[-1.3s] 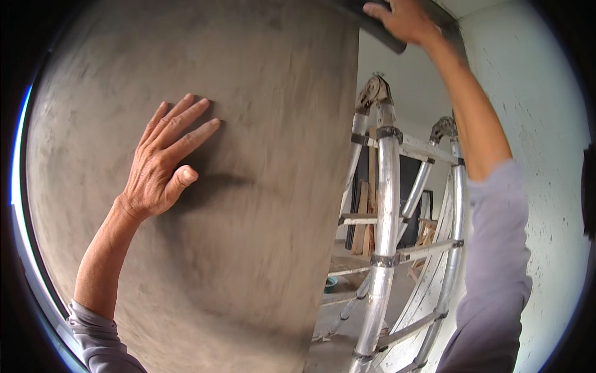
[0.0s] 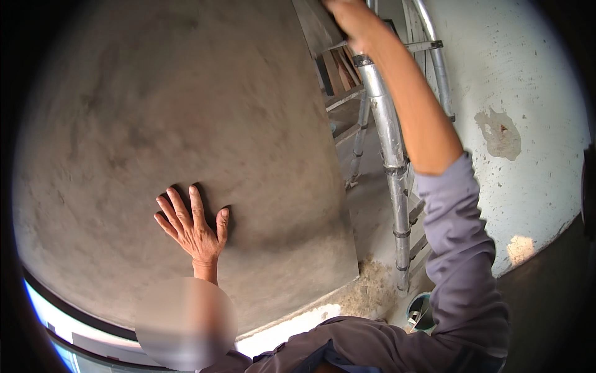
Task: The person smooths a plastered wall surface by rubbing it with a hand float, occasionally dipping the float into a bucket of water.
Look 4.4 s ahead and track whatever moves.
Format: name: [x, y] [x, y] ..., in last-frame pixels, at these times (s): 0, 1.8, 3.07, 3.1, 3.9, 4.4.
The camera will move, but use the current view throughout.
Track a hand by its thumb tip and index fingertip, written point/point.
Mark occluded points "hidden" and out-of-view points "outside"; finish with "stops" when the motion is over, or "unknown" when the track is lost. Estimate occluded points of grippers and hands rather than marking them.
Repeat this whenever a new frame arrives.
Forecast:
dark rectangular hand float: [321, 23] [383, 314] [424, 328] [428, 327] [281, 89] [242, 15]
left hand: [228, 207]/[190, 183] [218, 254]/[198, 237] [256, 231]/[245, 210] [253, 230]/[242, 209] [221, 256]/[203, 244] [222, 260]/[207, 248]
right hand: [320, 5]/[315, 1] [395, 310]/[399, 306] [428, 322]/[431, 323] [431, 322]/[432, 324] [296, 113]/[294, 67] [246, 13]/outside

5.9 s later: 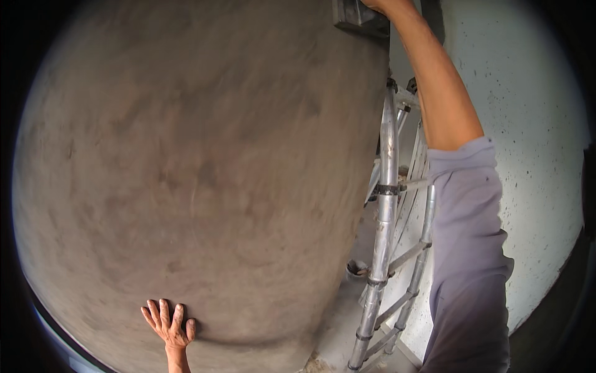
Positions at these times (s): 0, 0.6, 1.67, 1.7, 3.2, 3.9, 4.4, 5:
dark rectangular hand float: [361, 13] [349, 24] [355, 57] [353, 71] outside [320, 59] [298, 153] [313, 174]
left hand: [186, 321]/[174, 303] [184, 322]/[174, 305] [177, 321]/[163, 304] [176, 322]/[162, 304] [172, 321]/[152, 302] [191, 223]/[169, 166] [204, 164]/[180, 97] [234, 123]/[215, 60]
right hand: outside outside [361, 47]/[361, 27] [357, 68]/[358, 44] outside [325, 41]/[321, 19] [312, 169]/[287, 149] [325, 172]/[299, 159]

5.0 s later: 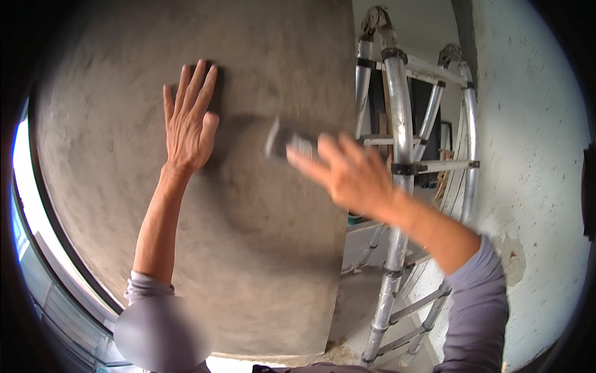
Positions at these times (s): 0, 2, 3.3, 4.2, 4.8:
dark rectangular hand float: [307, 149] outside [312, 124] [275, 139] [272, 105]
left hand: [218, 112]/[209, 65] [241, 278]/[244, 261] unknown
right hand: [322, 147]/[290, 134] outside [310, 136]/[323, 103] [288, 140]/[292, 106] [282, 97]/[282, 62]

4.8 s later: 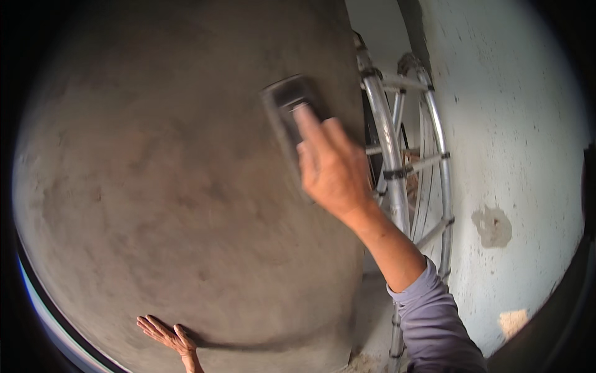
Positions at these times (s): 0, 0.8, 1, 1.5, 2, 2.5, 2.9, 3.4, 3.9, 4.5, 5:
dark rectangular hand float: [300, 131] [315, 143] [303, 108] [333, 49] [329, 110] [335, 97] [332, 61] [324, 35] outside [267, 101] [274, 154]
right hand: [309, 122]/[307, 86] [318, 136]/[315, 102] [308, 124]/[306, 92] [328, 31]/[332, 11] [338, 103]/[341, 66] [337, 87]/[341, 57] [327, 49]/[333, 25] [314, 25]/[315, 1] outside [269, 125]/[263, 89] [287, 142]/[289, 103]

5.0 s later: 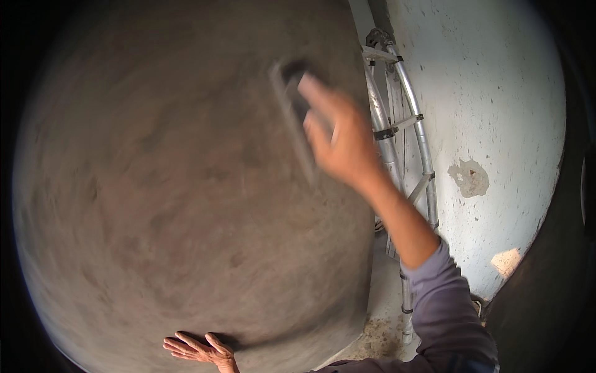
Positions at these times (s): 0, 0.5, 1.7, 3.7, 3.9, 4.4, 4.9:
dark rectangular hand float: [303, 117] [304, 66] [308, 40] [449, 279] [434, 300] [395, 134] [356, 212]
right hand: [315, 104]/[315, 68] [310, 68]/[312, 35] [316, 23]/[305, 0] [449, 293]/[445, 293] [443, 299]/[437, 298] [399, 151]/[408, 130] [367, 202]/[362, 193]

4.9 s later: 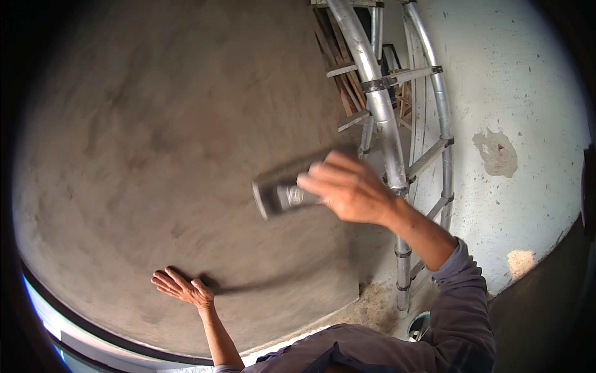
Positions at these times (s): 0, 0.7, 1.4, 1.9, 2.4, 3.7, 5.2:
dark rectangular hand float: [300, 186] [338, 190] [324, 98] [283, 188] [277, 125] [419, 340] [422, 347]
left hand: [195, 278]/[165, 267] [192, 277]/[165, 266] [196, 279]/[171, 265] [196, 282]/[172, 265] [200, 283]/[177, 263] [279, 158]/[254, 100] [271, 240]/[265, 227]
right hand: [320, 174]/[307, 163] [337, 204]/[348, 178] [324, 110]/[328, 76] [289, 185]/[283, 157] [270, 146]/[265, 115] [422, 338]/[419, 332] [426, 342]/[431, 342]

